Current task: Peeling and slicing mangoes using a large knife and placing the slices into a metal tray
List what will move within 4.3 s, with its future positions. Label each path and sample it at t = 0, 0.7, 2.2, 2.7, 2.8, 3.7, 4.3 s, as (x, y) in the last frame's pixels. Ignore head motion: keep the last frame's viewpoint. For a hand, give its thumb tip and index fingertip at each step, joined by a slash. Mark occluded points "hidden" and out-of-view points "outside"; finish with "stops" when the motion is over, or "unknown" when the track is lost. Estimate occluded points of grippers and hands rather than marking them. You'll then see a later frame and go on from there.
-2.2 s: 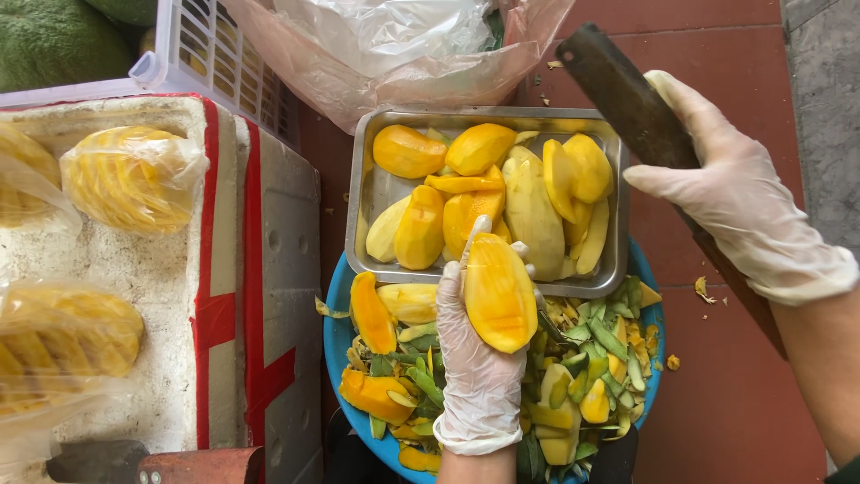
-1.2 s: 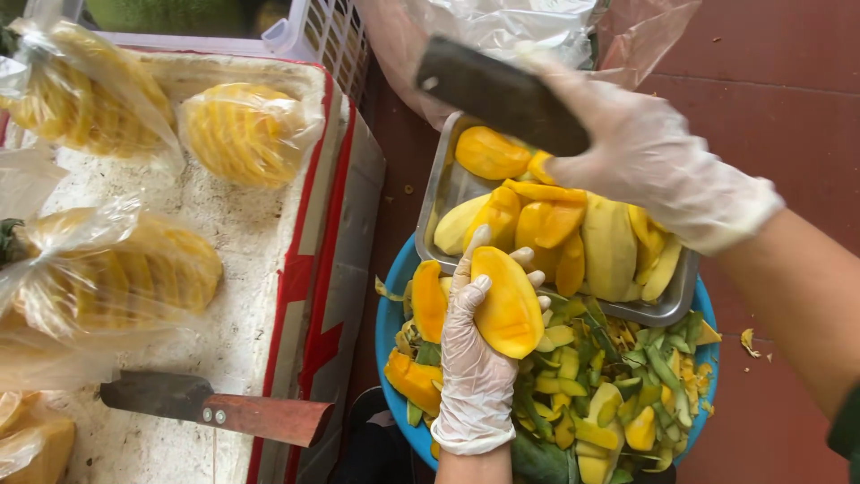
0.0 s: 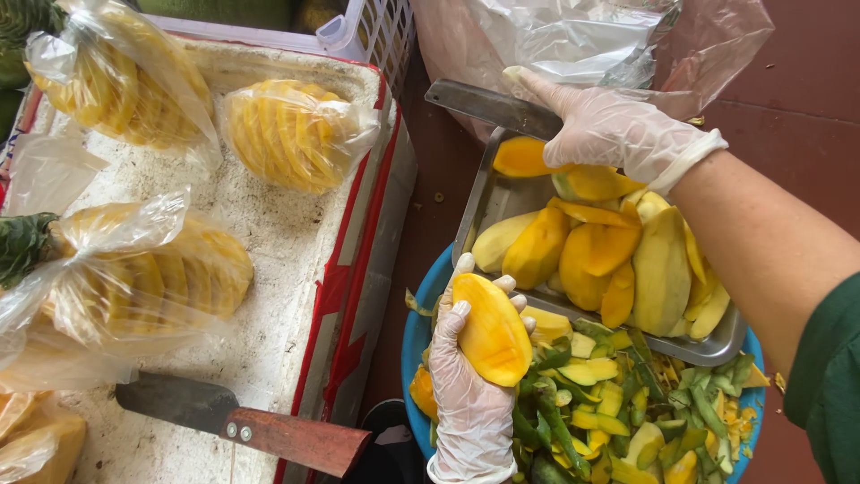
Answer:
large dark rectangular knife: (511, 113) (497, 136) (657, 422) (658, 449) (650, 438) (636, 415) (648, 411)
peeled mango with pit: (490, 329) (495, 325) (575, 344) (576, 344) (575, 343) (615, 359) (619, 367)
oval orange mango piece: (524, 157) (512, 188) stops
left hand: (465, 311)/(466, 262) (469, 307)/(468, 261) (550, 307)/(544, 268) (529, 312)/(547, 278) (529, 318)/(543, 284) (578, 314)/(592, 287) (581, 325)/(611, 298)
right hand: (570, 163)/(516, 77) (567, 179)/(507, 106) (671, 483)/(603, 349) outside/(601, 355) outside/(591, 350) outside/(615, 342) (642, 474)/(604, 325)

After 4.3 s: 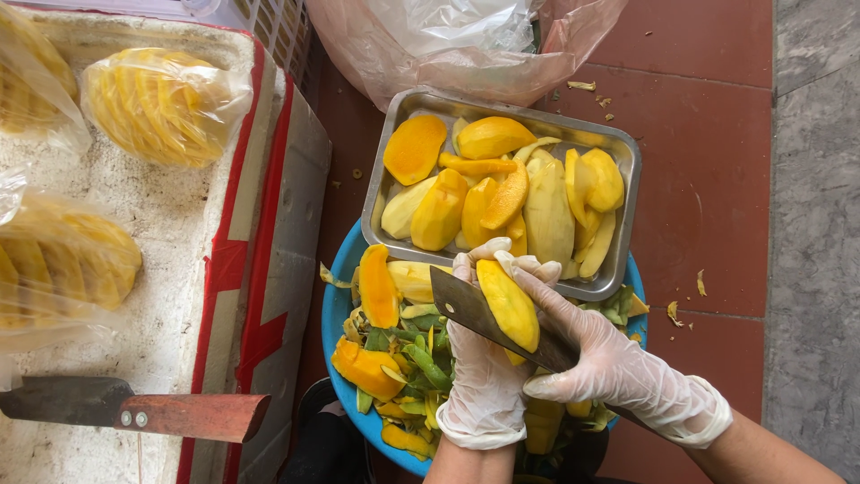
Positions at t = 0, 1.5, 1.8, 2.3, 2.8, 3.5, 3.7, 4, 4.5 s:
large dark rectangular knife: (540, 344) (564, 330) (563, 334) (596, 341) (588, 319) (607, 115) (547, 140) (532, 257) (543, 288)
peeled mango with pit: (508, 305) (537, 293) (532, 293) (590, 319) (565, 308) (445, 8) (473, 97) (487, 250) (495, 309)
rounded yellow mango cheek: hidden hidden hidden hidden hidden hidden hidden (496, 230) (501, 270)
left hand: (471, 269)/(501, 242) (560, 343)/(524, 223) (538, 333)/(522, 233) (608, 360)/(584, 249) (562, 314)/(568, 255) outside (447, 62)/(489, 52) (476, 237)/(494, 187) (507, 299)/(516, 239)
right hand: (533, 400)/(503, 272) (543, 396)/(524, 250) (542, 393)/(521, 260) (581, 397)/(572, 272) (551, 370)/(544, 243) (543, 119)/outside (503, 162)/(467, 83) (513, 293)/(483, 215) (515, 330)/(512, 249)

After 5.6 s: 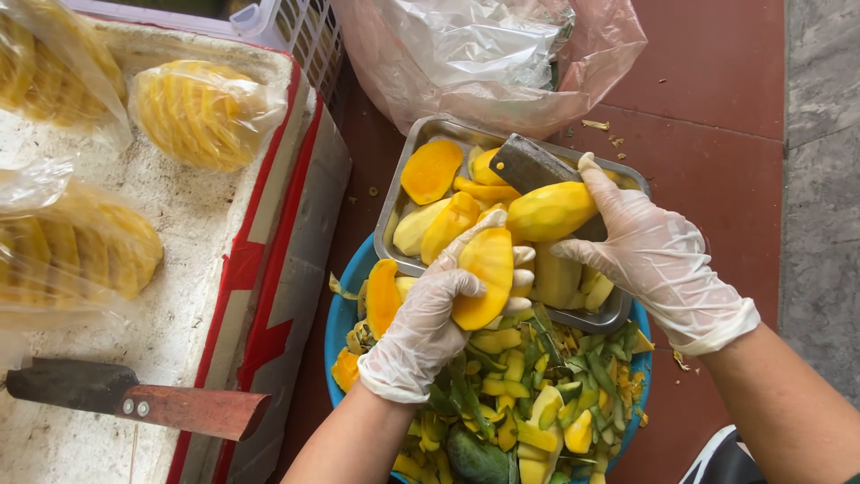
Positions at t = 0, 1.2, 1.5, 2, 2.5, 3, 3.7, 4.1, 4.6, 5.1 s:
large dark rectangular knife: (551, 172) (544, 354) (517, 365) (515, 363) (517, 367) (506, 355) (518, 341) (542, 330) (541, 346) (536, 348)
peeled mango with pit: (484, 277) (460, 253) (446, 249) (450, 252) (456, 264) (466, 268) (488, 274) (516, 264) (513, 270) (506, 278)
rounded yellow mango cheek: (552, 211) (520, 204) stops
long curved mango slice: hidden hidden hidden hidden hidden hidden (503, 311) (531, 291) (525, 318) (512, 317)
left hand: (471, 293)/(500, 214) (428, 215)/(444, 185) (413, 205)/(426, 179) (415, 208)/(433, 180) (430, 210)/(443, 188) (442, 216)/(459, 187) (467, 243)/(487, 222) (502, 310)/(494, 209) (507, 303)/(506, 217) (498, 299)/(514, 246)
right hand: (563, 253)/(590, 159) (543, 423)/(535, 290) (518, 431)/(533, 310) (513, 423)/(522, 311) (520, 433)/(522, 317) (507, 421)/(514, 306) (501, 392)/(509, 285) (526, 370)/(535, 274) (526, 401)/(534, 282) (535, 403)/(531, 284)

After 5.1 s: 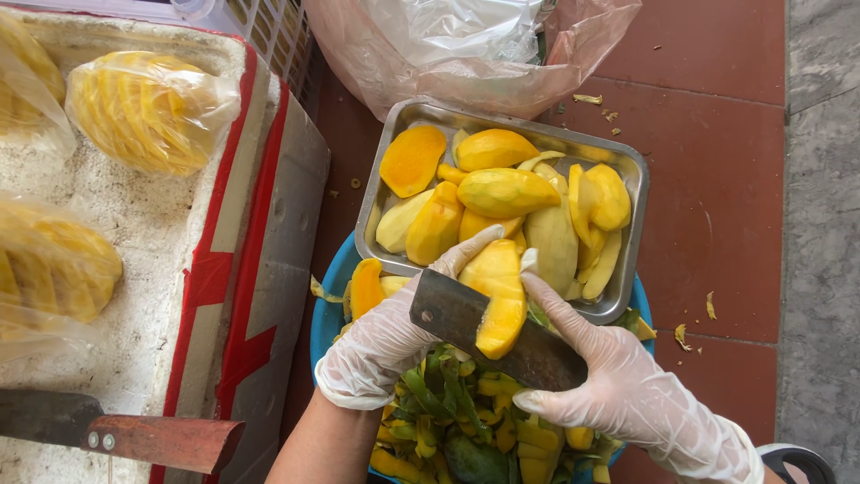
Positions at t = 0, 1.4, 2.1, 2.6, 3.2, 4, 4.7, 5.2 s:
large dark rectangular knife: (531, 350) (518, 326) (538, 326) (531, 305) (536, 300) (575, 265) (659, 187) (676, 223)
peeled mango with pit: (494, 277) (510, 279) (508, 259) (502, 253) (492, 259) (490, 285) (465, 287) (450, 320)
long curved mango slice: (503, 320) (525, 329) (504, 305) (509, 295) (501, 296) (543, 284) (545, 201) (545, 201)
left hand: (486, 302)/(502, 239) (494, 368)/(510, 250) (481, 304)/(494, 252) (478, 320)/(494, 271) (465, 305)/(486, 259) (470, 323)/(484, 272) (444, 315)/(450, 275) (392, 197)/(391, 149)
right hand: (532, 410)/(525, 279) (529, 399)/(519, 292) (530, 389)/(547, 259) (504, 371)/(532, 242) (517, 365)/(544, 249) (546, 316)/(559, 213) (620, 217)/(673, 121) (643, 267)/(682, 166)

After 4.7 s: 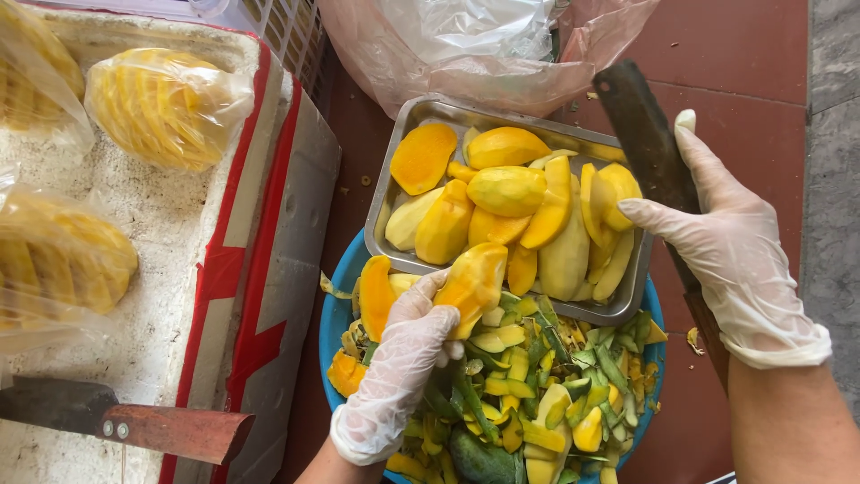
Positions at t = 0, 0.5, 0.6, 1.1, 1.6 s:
large dark rectangular knife: (665, 188) (681, 224) (680, 225) (662, 236) (671, 252)
peeled mango with pit: (470, 286) (456, 318) stops
oval orange mango piece: (423, 157) (423, 157) (423, 157) (448, 140) (404, 142)
left hand: (450, 313)/(456, 275) (399, 196)/(399, 149) (396, 167)/(399, 116) (436, 154)/(422, 136) (405, 148)/(396, 117)
right hand: (626, 218)/(679, 123) (648, 267)/(688, 167) (649, 278)/(687, 173) (638, 292)/(667, 191) (662, 294)/(649, 181)

